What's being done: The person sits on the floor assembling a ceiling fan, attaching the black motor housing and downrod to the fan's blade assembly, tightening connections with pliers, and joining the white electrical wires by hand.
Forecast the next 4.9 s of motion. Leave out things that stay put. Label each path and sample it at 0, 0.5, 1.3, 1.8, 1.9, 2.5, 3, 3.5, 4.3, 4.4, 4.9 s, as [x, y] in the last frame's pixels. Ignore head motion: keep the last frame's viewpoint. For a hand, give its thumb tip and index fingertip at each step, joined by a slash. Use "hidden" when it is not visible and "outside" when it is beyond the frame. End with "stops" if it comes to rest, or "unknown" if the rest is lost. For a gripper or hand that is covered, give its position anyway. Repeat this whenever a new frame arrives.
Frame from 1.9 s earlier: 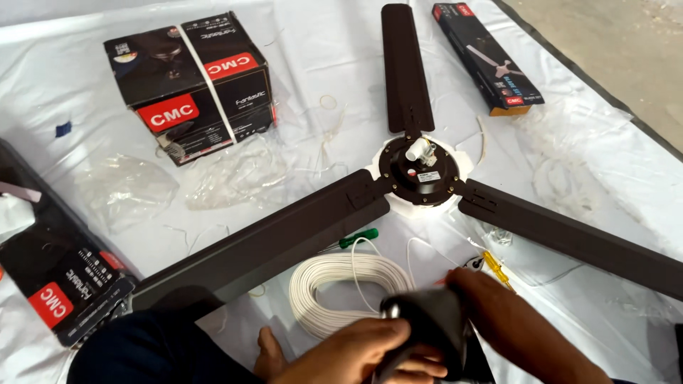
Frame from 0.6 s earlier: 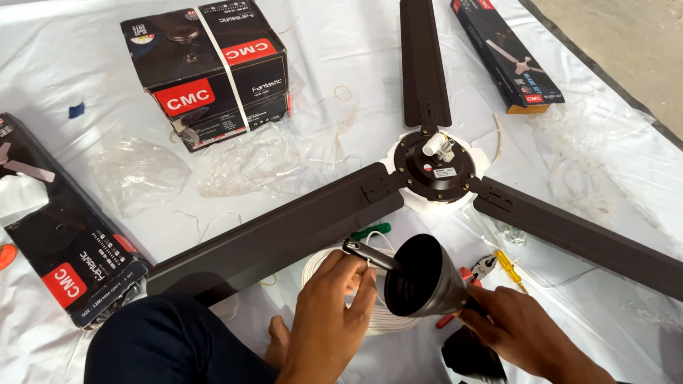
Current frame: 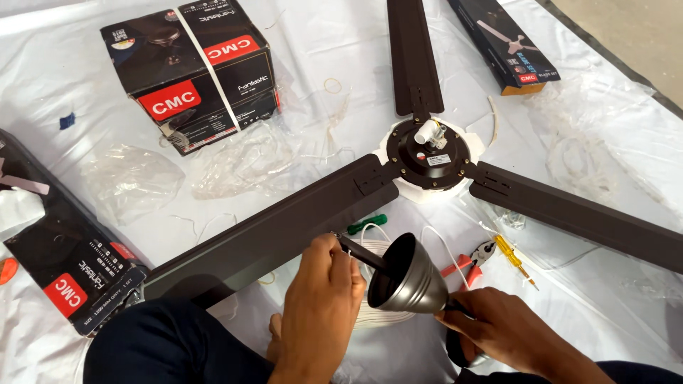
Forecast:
black downrod with bell canopy and threaded white wire: [408, 278] [404, 276] [398, 301] [407, 308] [407, 307] [394, 293] [408, 290] [406, 282] [419, 279] [423, 278] [445, 268]
left hand: [353, 264]/[343, 257] [345, 269]/[337, 262] [350, 303]/[341, 291] [367, 320]/[366, 315] [376, 319]/[370, 308] [365, 311]/[345, 294] [345, 288]/[341, 283] [341, 280]/[337, 278] [336, 290]/[338, 287] [335, 287]/[336, 289] [351, 273]/[351, 276]
right hand: [445, 313]/[458, 329] [443, 298]/[442, 297] [464, 307]/[454, 284] [469, 318]/[466, 297] [469, 328]/[464, 304] [468, 309]/[452, 286] [480, 310]/[480, 307] [468, 299]/[473, 299] [480, 297]/[455, 252] [482, 298]/[459, 259] [514, 262]/[510, 247]

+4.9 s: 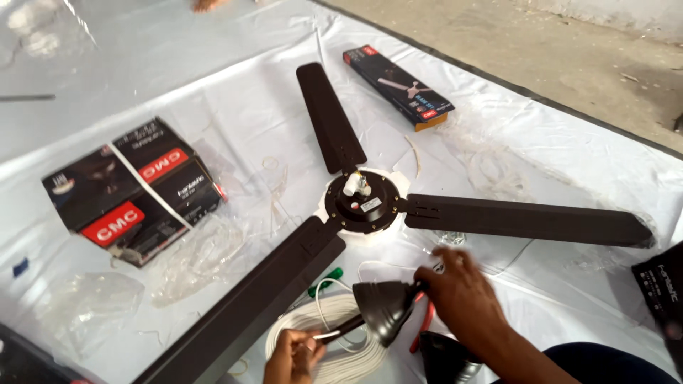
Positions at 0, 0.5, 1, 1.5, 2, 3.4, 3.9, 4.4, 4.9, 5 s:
black downrod with bell canopy and threaded white wire: [384, 308] [462, 240] [463, 115] [370, 138] [356, 134] [357, 138] [354, 141] [348, 146] stops
left hand: [309, 341]/[310, 343] [351, 280]/[352, 286] [352, 174]/[372, 174] [336, 197]/[355, 174] [341, 189]/[354, 167] [345, 189]/[355, 170] [351, 187]/[353, 169] [355, 179]/[349, 167] stops
right hand: [429, 287]/[421, 275] [522, 206]/[501, 191] [540, 44]/[520, 44] [383, 83]/[379, 74] [358, 89]/[351, 82] [354, 100]/[350, 90] [354, 103]/[352, 95] [347, 107]/[345, 100] stops

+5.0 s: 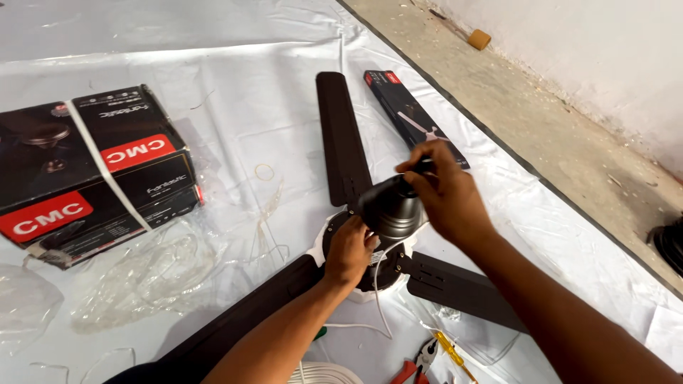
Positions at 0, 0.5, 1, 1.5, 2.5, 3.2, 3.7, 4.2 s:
black downrod with bell canopy and threaded white wire: [392, 207] [398, 205] [401, 210] [399, 212] [397, 216] [427, 220] [443, 213] [435, 211]
red-handled pliers: [417, 366] [417, 366] [417, 366] [417, 366] [417, 366] [417, 366] [432, 352] outside
left hand: [376, 238]/[376, 219] [378, 234]/[379, 225] [384, 239]/[384, 225] [386, 238]/[386, 228] [370, 245]/[380, 225] [451, 176]/[444, 166] [456, 176]/[452, 175] [449, 172]/[443, 171]
right hand: [413, 173]/[416, 162] [419, 172]/[424, 162] [424, 174]/[430, 161] [421, 177]/[431, 164] [419, 177]/[431, 165] [471, 326]/[464, 322] [405, 372]/[415, 348] [426, 361]/[451, 326]

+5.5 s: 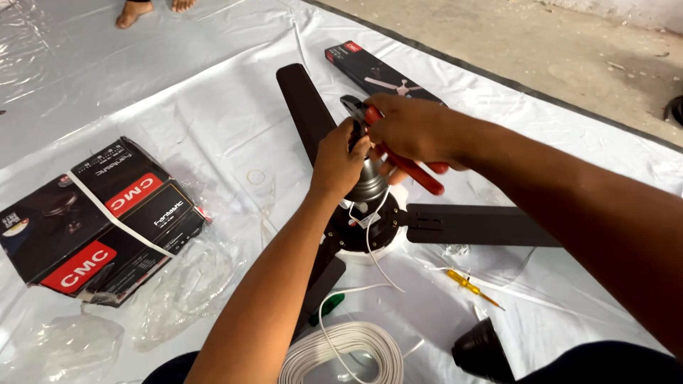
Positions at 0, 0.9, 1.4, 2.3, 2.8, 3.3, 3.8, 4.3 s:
black downrod with bell canopy and threaded white wire: [368, 179] [367, 182] [368, 183] [364, 180] [362, 183] [363, 186] [361, 188] [361, 192]
red-handled pliers: [384, 133] [382, 137] [383, 148] [376, 130] [371, 140] [370, 144] [365, 143] [373, 160]
left hand: [368, 136]/[362, 135] [368, 138]/[364, 134] [367, 138]/[366, 136] [364, 141]/[357, 139] [360, 144]/[355, 139] [363, 144]/[353, 142] [359, 145]/[354, 145] [363, 146]/[356, 149]
right hand: [368, 124]/[360, 125] [375, 130]/[366, 132] [368, 138]/[363, 129] [370, 123]/[360, 92] [362, 126]/[352, 101] [366, 134]/[351, 102] [364, 140]/[346, 120] [371, 154]/[387, 180]

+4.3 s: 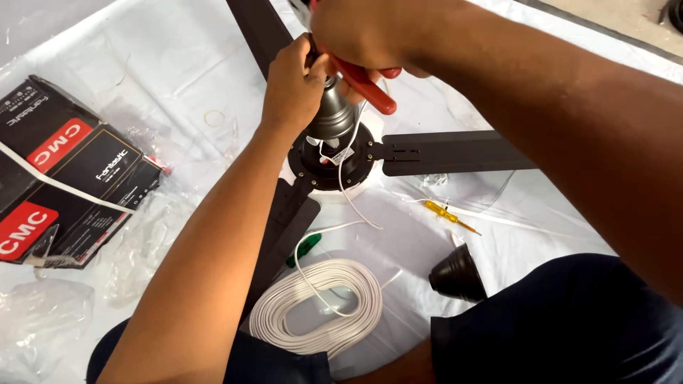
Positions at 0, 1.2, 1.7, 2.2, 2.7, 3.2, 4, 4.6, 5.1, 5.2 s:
black downrod with bell canopy and threaded white wire: [332, 112] [331, 112] [315, 108] [323, 133] [324, 130] [329, 118] [300, 107] [313, 105] stops
red-handled pliers: [336, 53] outside [387, 117] [317, 63] [312, 57] [426, 100] [497, 234] [516, 240] stops
small clear plastic bag of hardware: [433, 181] [433, 181] [433, 181] [433, 181] [433, 181] [433, 181] [433, 181] [450, 182] [371, 232] [351, 257]
left hand: [331, 52]/[323, 56] [319, 54]/[316, 50] [316, 28]/[312, 25] [316, 74]/[315, 73] [315, 77]/[318, 71] [333, 81]/[319, 68] [313, 121]/[282, 101] [318, 247]/[298, 219] [349, 252]/[339, 214] [365, 265]/[355, 222]
right hand: [336, 51]/[358, 87] [337, 9]/outside [394, 149]/[387, 78] [338, 93]/[313, 18] [331, 95]/[308, 22] [442, 129]/[426, 51] [509, 243]/[496, 219] [443, 198]/[434, 178] [414, 231]/[400, 227] [407, 243]/[385, 238]

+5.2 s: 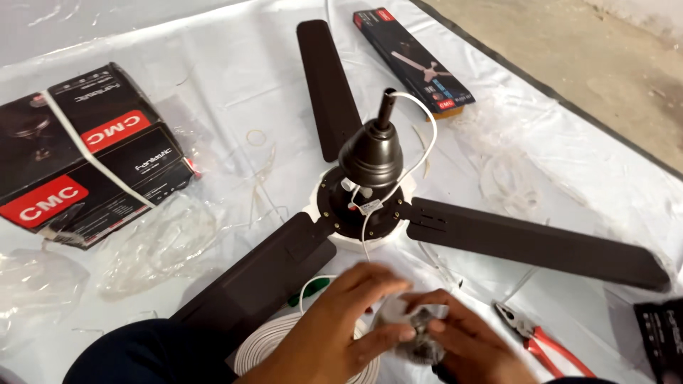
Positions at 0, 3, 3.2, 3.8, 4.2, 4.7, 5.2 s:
small clear plastic bag of hardware: [411, 329] [386, 300] [375, 309] [357, 327] [376, 336] [401, 347] [391, 334]
left hand: [410, 335]/[406, 288] [383, 300]/[373, 293] [366, 283]/[368, 282] [342, 267]/[344, 295] [291, 237]/[301, 242] [370, 310]/[392, 323] [359, 306]/[379, 318]
right hand: [437, 316]/[413, 303] [394, 291]/[390, 283] [383, 307]/[382, 290] [369, 315]/[364, 306] unknown

